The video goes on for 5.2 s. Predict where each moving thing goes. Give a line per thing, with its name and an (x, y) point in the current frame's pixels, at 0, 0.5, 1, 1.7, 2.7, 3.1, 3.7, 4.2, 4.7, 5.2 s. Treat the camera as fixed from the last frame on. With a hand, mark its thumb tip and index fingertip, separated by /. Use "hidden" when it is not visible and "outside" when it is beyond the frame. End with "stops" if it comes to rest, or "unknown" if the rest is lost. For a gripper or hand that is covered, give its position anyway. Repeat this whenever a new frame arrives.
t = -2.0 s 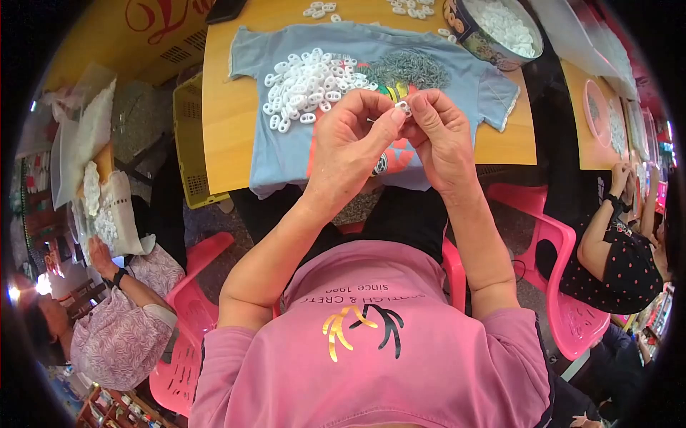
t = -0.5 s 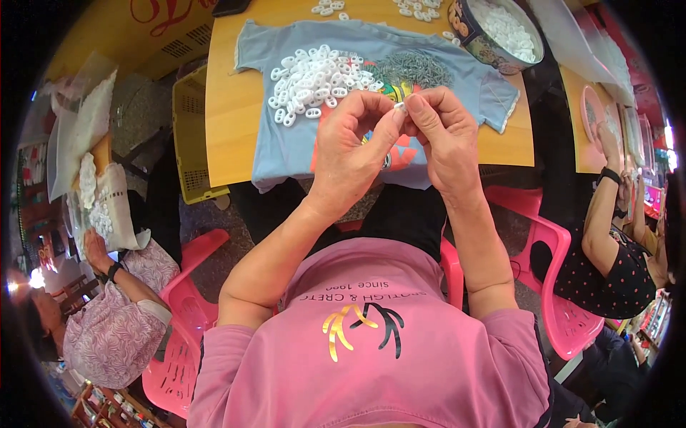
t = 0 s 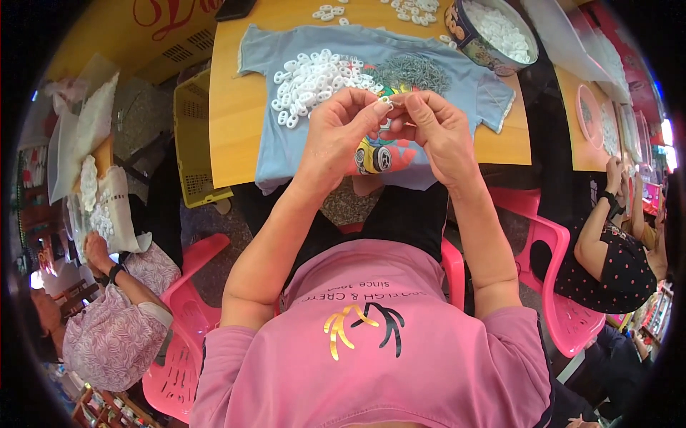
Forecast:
small white plastic cord-lock plunger: (385, 102) (392, 115) (387, 116) (388, 124) (383, 143) (352, 134) (308, 132) (332, 123) (345, 132) (348, 128)
white oval plastic cord-lock shell: hidden hidden hidden hidden hidden hidden (344, 89) (359, 114) (367, 120) (369, 122)
left hand: (382, 103)/(380, 106) (391, 119)/(389, 119) (387, 120)/(383, 121) (385, 129)/(383, 135) (379, 148)/(381, 154) (353, 141)/(355, 145) (306, 135)/(313, 137) (328, 131)/(338, 124) (341, 138)/(348, 132) (346, 136)/(350, 134)
right hand: (410, 100)/(396, 100) (406, 110)/(399, 113) (400, 111)/(401, 114) (403, 124)/(401, 117) (395, 149)/(399, 147) (366, 136)/(371, 136) (351, 96)/(349, 85) (370, 112)/(355, 104) (377, 116)/(360, 103) (382, 124)/(367, 106)

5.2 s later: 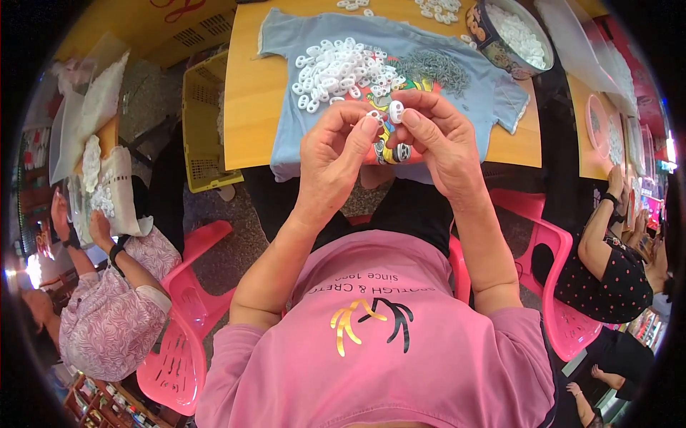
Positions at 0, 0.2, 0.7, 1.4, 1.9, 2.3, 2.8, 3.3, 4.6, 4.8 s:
right hand: (409, 114)/(394, 96) (409, 113)/(394, 96) (412, 114)/(397, 98) (410, 113)/(395, 99) (409, 111)/(392, 100) (413, 109)/(386, 99) (410, 112)/(393, 99) (408, 113)/(395, 98) (398, 121)/(392, 103) (395, 126)/(388, 109)

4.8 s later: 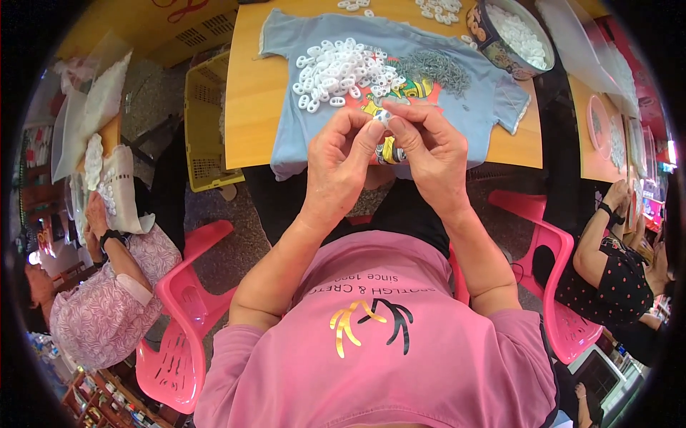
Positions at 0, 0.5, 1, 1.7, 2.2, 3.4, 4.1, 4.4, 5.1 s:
white oval plastic cord-lock shell: (385, 118) (380, 114) (356, 141) (361, 141) (365, 143) (382, 130) (384, 137) (385, 128) (416, 110)
left hand: (380, 125)/(379, 130) (363, 114)/(379, 103) (359, 149)/(384, 139) (345, 138)/(384, 122) (347, 137)/(388, 133) (373, 134)/(369, 135) (372, 138)/(373, 147) (374, 127)/(375, 138) (379, 134)/(378, 134)
right hand: (394, 126)/(387, 108) (395, 112)/(398, 72) (370, 143)/(383, 87) (378, 136)/(380, 106) (381, 142)/(361, 142) (390, 135)/(384, 129) (394, 140)/(383, 128) (396, 128)/(385, 117) (421, 115)/(408, 107)

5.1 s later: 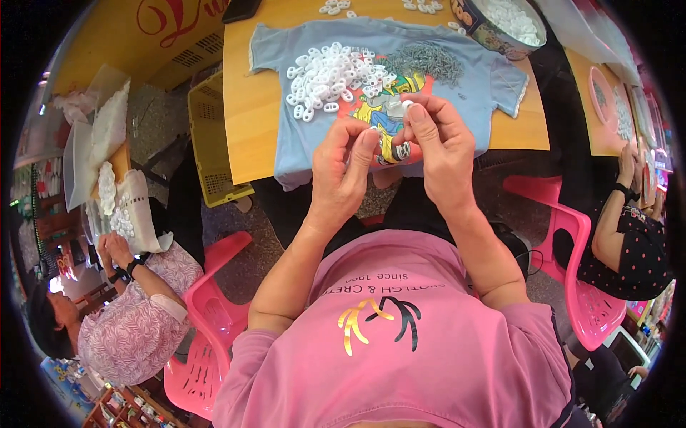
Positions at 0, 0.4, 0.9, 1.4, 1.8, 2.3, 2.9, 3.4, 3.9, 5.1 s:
small white plastic cord-lock plunger: (374, 129) (377, 127) (377, 126) (376, 125) (377, 125) (372, 127) (364, 126) (358, 123) (356, 136) hidden
white oval plastic cord-lock shell: (407, 106) (393, 117) (391, 119) (388, 118) (385, 121) (377, 120) (369, 122) (363, 119) (363, 129) hidden
left hand: (374, 135)/(373, 135) (375, 133)/(376, 136) (376, 132)/(377, 134) (373, 131)/(372, 133) (375, 131)/(374, 133) (369, 132)/(368, 140) (365, 132)/(364, 136) (353, 132)/(359, 135) (358, 140)/(379, 111) (205, 134)/(180, 124)
right hand: (413, 110)/(400, 104) (404, 116)/(390, 108) (400, 118)/(387, 109) (401, 123)/(388, 108) (398, 124)/(385, 108) (388, 129)/(378, 110) (382, 128)/(369, 113) (377, 124)/(364, 110) (377, 130)/(386, 82) (397, 93)/(393, 85)

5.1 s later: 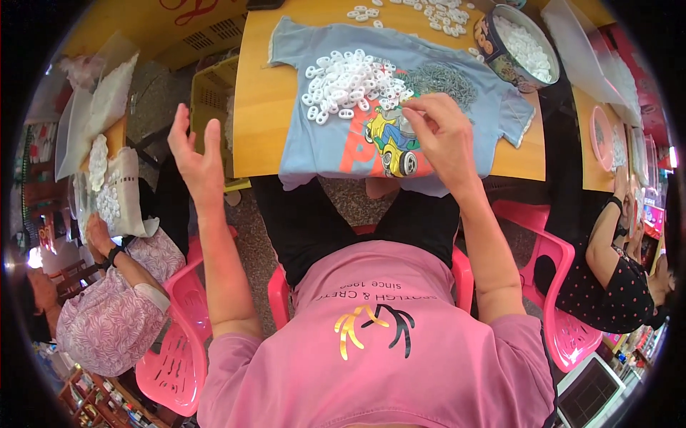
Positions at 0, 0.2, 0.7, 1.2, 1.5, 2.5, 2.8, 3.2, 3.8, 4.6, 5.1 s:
small white plastic cord-lock plunger: (387, 104) (382, 103) (382, 132) (405, 155) (405, 155) (403, 156) (403, 156) (402, 152) (400, 149) (390, 153) (402, 162)
small metal spring: hidden hidden hidden hidden hidden hidden hidden hidden (437, 120) (427, 119) (407, 157)
left hand: (213, 120)/(188, 105) (275, 132)/(262, 112) (376, 138)/(384, 136) (394, 151)/(400, 148) (398, 151)/(401, 147) (395, 151)/(400, 149) (396, 152)/(400, 149) (394, 147)/(398, 145) (394, 148)/(396, 144) (389, 155)/(389, 152) (401, 167)/(398, 163)
right hand: (414, 110)/(411, 102) (396, 107)/(394, 98) (405, 139)/(400, 129) (423, 162)/(422, 151) (464, 119)/(466, 111) (464, 110)/(465, 106) (463, 109)/(463, 101) (462, 109)/(460, 104) (449, 124)/(455, 119) (438, 129)/(432, 119) (416, 153)/(406, 153)

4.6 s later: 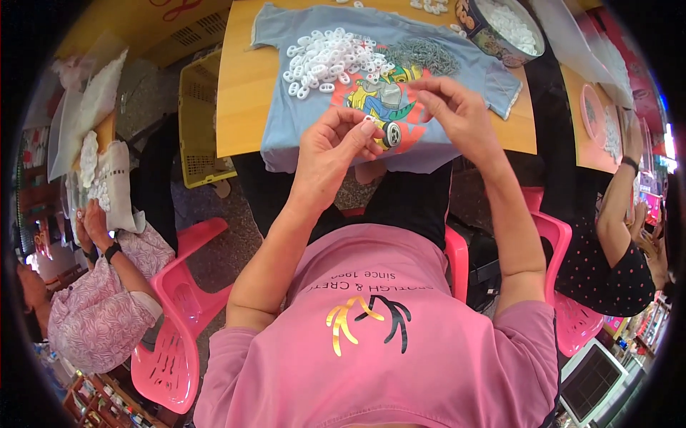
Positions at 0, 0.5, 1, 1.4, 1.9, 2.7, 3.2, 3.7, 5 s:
small white plastic cord-lock plunger: (370, 120) (383, 126) (383, 128) (383, 132) (386, 107) (386, 120) (384, 124) (312, 122) (313, 108)
small metal spring: (408, 89) (388, 123) (388, 124) hidden hidden hidden hidden hidden hidden
left hand: (369, 123)/(370, 121) (381, 131)/(379, 129) (383, 133)/(381, 127) (383, 135)/(381, 137) (382, 108)/(385, 110) (385, 123)/(381, 125) (384, 129)/(380, 130) (311, 126)/(312, 128) (312, 111)/(315, 113)
right hand: (419, 97)/(414, 89) (396, 118)/(387, 120) (399, 119)/(388, 120) (394, 129)/(391, 131) (403, 109)/(398, 104) (404, 124)/(407, 115) (391, 132)/(395, 136) (347, 91)/(348, 88) (349, 95)/(344, 92)

